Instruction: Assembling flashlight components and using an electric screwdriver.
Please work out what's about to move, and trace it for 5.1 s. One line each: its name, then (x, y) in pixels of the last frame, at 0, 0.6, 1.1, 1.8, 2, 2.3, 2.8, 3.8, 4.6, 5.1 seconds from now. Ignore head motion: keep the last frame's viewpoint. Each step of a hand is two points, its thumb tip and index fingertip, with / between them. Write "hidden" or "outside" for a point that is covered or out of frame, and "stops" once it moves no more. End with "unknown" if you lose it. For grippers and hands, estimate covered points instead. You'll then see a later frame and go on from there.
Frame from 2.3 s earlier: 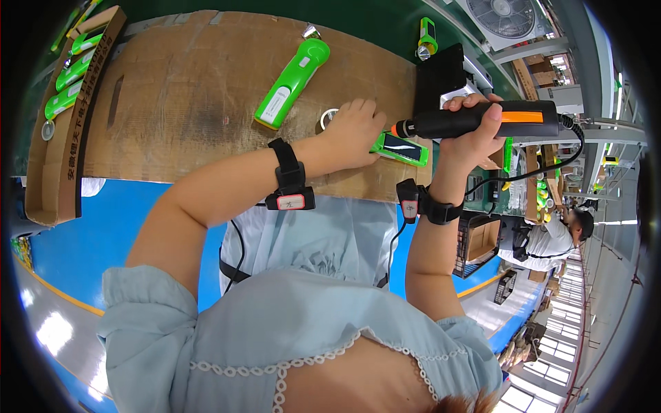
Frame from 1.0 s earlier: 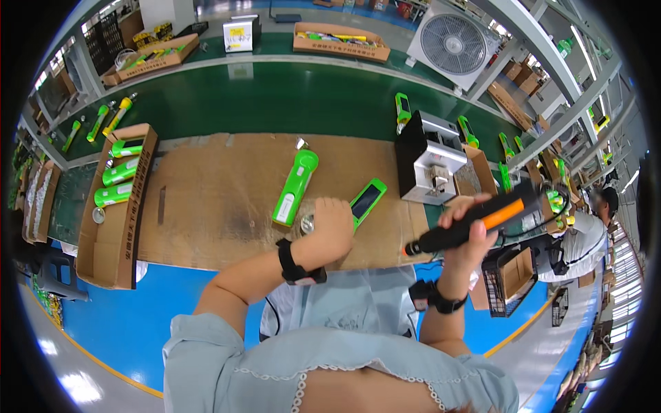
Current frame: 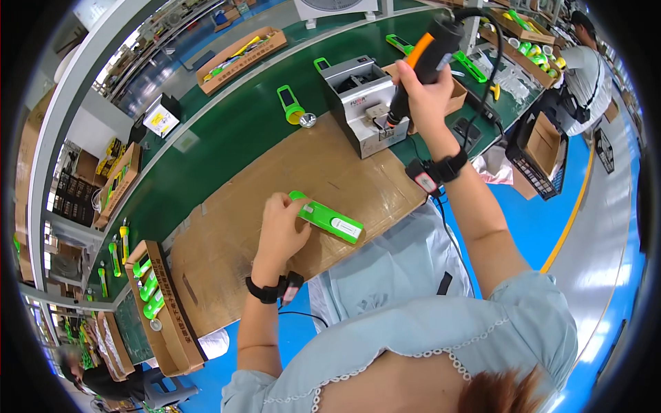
black and orange electric screwdriver: (423, 64) (413, 111) (391, 116) (374, 139) (387, 129) (382, 121) (377, 119) (366, 129) (413, 62) (395, 103)
yellow and green solar flashlight: (322, 216) (321, 192) (316, 204) (317, 204) (317, 205) (314, 207) (314, 207) (319, 203) (327, 209) (330, 209)
left hand: (304, 221)/(308, 202) (310, 210)/(302, 192) (307, 222)/(300, 201) (310, 218)/(300, 202) (310, 219)/(299, 203) (310, 223)/(300, 207) (310, 222)/(301, 207) (314, 218)/(304, 202) (321, 225)/(312, 207) (321, 224)/(313, 205)
right hand: (395, 66)/(412, 58) (385, 115)/(392, 99) (366, 122)/(375, 102) (346, 154)/(359, 133) (362, 138)/(369, 117) (361, 130)/(367, 106) (355, 127)/(361, 107) (338, 149)/(349, 127) (390, 56)/(406, 54) (362, 109)/(375, 100)

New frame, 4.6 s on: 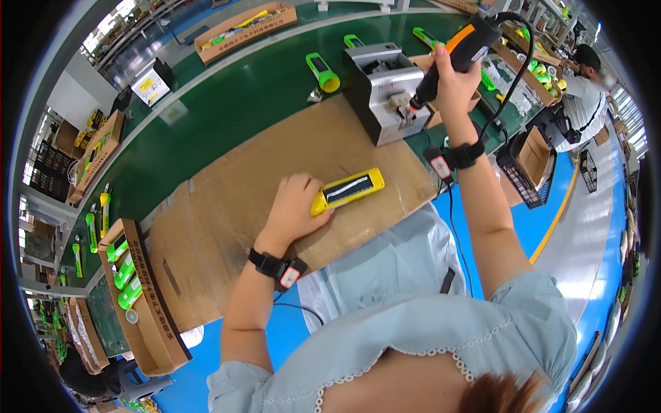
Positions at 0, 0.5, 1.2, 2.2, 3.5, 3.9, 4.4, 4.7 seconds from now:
black and orange electric screwdriver: (454, 59) (442, 93) (396, 105) (432, 59) (387, 135) (368, 145) (352, 154) (349, 149)
right hand: (434, 48)/(447, 49) (411, 93)/(420, 86) (366, 117)/(379, 99) (403, 55)/(421, 51) (379, 132)/(376, 99) (358, 145)/(359, 111) (328, 170)/(333, 135) (322, 169)/(331, 133)

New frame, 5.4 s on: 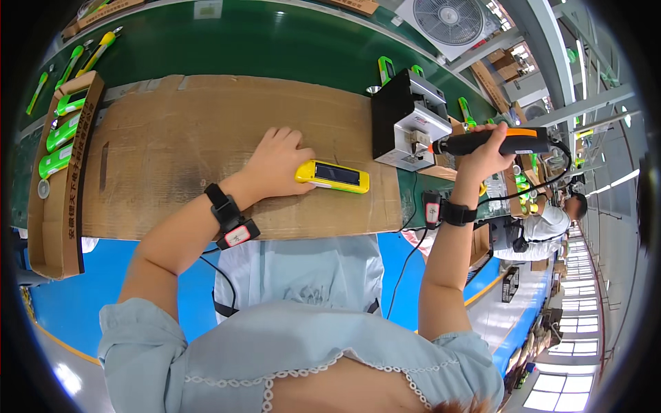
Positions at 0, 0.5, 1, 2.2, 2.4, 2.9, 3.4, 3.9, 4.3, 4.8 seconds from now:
black and orange electric screwdriver: (494, 141) (480, 133) (424, 133) (391, 121) (417, 141) (472, 185) (474, 191) (481, 165) (481, 165) (484, 196)
yellow and green solar flashlight: (324, 176) (327, 176) (325, 182) (326, 177) (334, 186) (337, 179) (330, 141) (327, 63) (349, 58) (349, 58)
left hand: (311, 184)/(311, 161) (313, 184)/(312, 161) (314, 189)/(314, 166) (307, 184)/(313, 158) (312, 190)/(318, 166) (311, 184)/(318, 159) (284, 160)/(289, 130) (309, 84)/(298, 65) (321, 94)/(313, 64) (296, 276)/(292, 272)
right hand: (501, 123)/(501, 128) (485, 115)/(482, 119) (427, 117)/(425, 99) (362, 116)/(376, 104) (383, 135)/(400, 117) (401, 194)/(431, 156) (367, 202)/(381, 201) (371, 209)/(375, 212) (374, 210)/(376, 214) (376, 212)/(381, 213)

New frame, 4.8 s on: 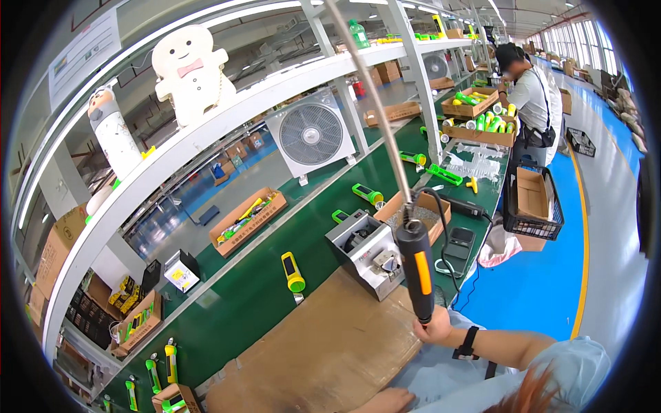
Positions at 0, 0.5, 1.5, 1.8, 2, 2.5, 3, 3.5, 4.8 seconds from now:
black and orange electric screwdriver: (417, 271) (405, 268) (402, 271) (416, 272) (412, 270) (388, 282) stops
left hand: (407, 407)/(405, 406) outside outside outside outside outside outside/(406, 405) (412, 402)/(412, 399) (407, 399)/(404, 396)
right hand: (416, 323)/(419, 321) (416, 321)/(421, 323) (418, 321)/(422, 323) (419, 320)/(424, 323) (418, 321)/(423, 323) (418, 321)/(422, 323) (428, 312)/(431, 316) (435, 295)/(436, 300) (418, 314)/(420, 317)

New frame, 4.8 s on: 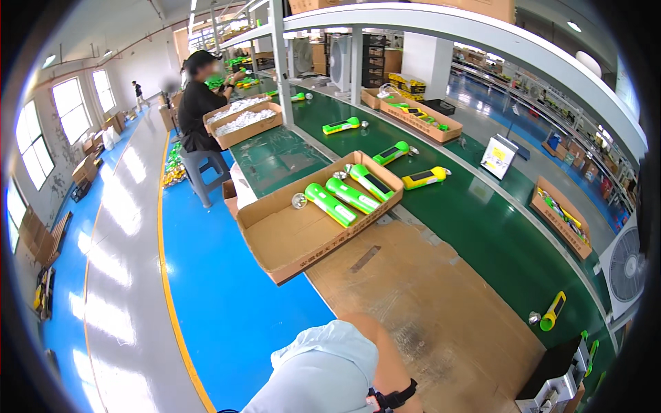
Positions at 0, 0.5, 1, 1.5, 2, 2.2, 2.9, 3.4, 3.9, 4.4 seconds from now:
left hand: outside outside outside outside outside outside outside (461, 394)/outside (462, 391)/(476, 408) (457, 395)/(477, 408)

